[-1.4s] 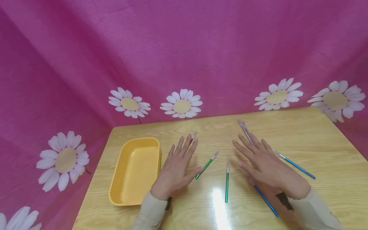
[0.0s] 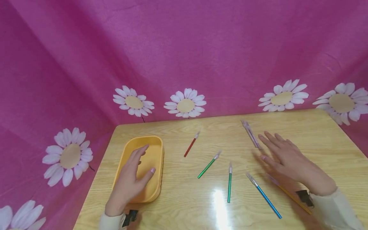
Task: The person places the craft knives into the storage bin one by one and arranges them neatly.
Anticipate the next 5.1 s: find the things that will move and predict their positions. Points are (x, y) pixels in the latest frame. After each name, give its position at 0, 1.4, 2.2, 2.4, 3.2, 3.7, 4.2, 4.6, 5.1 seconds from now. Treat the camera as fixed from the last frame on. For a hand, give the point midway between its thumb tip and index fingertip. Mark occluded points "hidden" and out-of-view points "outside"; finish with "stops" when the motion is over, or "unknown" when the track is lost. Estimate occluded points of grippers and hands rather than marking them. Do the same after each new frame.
yellow plastic storage bin: (141, 168) (144, 165) (150, 163) (150, 163) (153, 161) stops
blue craft knife: hidden hidden (294, 160) (291, 158) (226, 149) (165, 147) (143, 156) (143, 161) (144, 162)
left hand: (156, 155) (139, 173) (140, 174) (140, 175) (145, 174) stops

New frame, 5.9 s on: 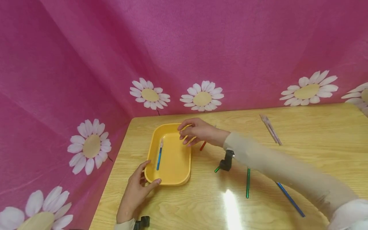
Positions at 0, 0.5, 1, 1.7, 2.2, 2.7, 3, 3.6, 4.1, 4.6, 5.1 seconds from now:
silver craft knife: (273, 130) (273, 130) (273, 130) (277, 130) (278, 126) (248, 122) (223, 124) (172, 135) (158, 143) (160, 153) (161, 154)
right hand: (182, 132) (242, 120) (272, 125) (273, 129) (273, 124) (246, 120) (223, 122) (176, 132) (161, 140) (163, 147) (167, 148)

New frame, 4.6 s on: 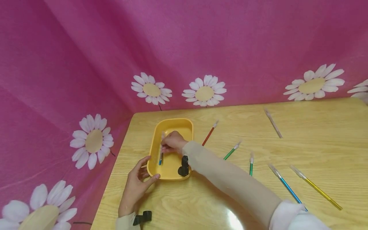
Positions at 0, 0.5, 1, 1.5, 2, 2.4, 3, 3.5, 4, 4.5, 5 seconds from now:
silver craft knife: (273, 124) (273, 124) (273, 124) (273, 124) (273, 124) (273, 124) (274, 123) (272, 125) (246, 122) (209, 123) (170, 128)
right hand: (165, 142) (169, 144) (164, 141) (183, 121) (232, 109) (265, 112) (271, 121) (269, 120) (243, 119) (208, 118) (173, 125)

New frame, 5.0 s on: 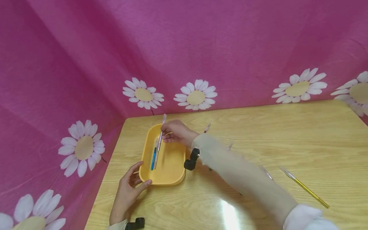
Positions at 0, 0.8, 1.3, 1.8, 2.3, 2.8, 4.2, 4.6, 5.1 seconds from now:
silver craft knife: (162, 132) (159, 152) stops
red craft knife: (206, 130) (206, 130) (206, 130) (206, 130) (206, 130) (201, 138) (188, 136) (172, 135) (158, 146)
right hand: (165, 129) (164, 146) (164, 146) (160, 132) (194, 123) (207, 134) (190, 127) (175, 130) (161, 141)

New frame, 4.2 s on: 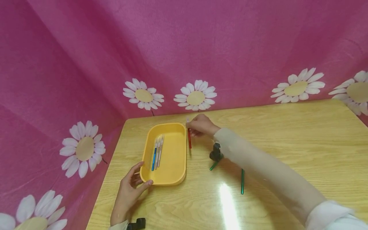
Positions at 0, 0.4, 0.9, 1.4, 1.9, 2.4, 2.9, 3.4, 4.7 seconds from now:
red craft knife: (189, 135) (173, 135) (159, 146) (161, 151) stops
right hand: (190, 127) (175, 130) (161, 141) (165, 145) (164, 146) (161, 138) (219, 136) (278, 155) (294, 169)

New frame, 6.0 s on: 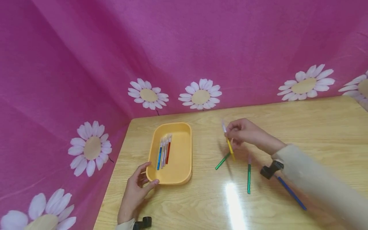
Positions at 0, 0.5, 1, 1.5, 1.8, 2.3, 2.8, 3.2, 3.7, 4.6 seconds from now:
gold craft knife: (228, 141) (175, 134) (168, 143) (169, 148) stops
right hand: (227, 135) (177, 130) (170, 139) (172, 141) (172, 140) (167, 140) (205, 134) (250, 148) (273, 172) (277, 171)

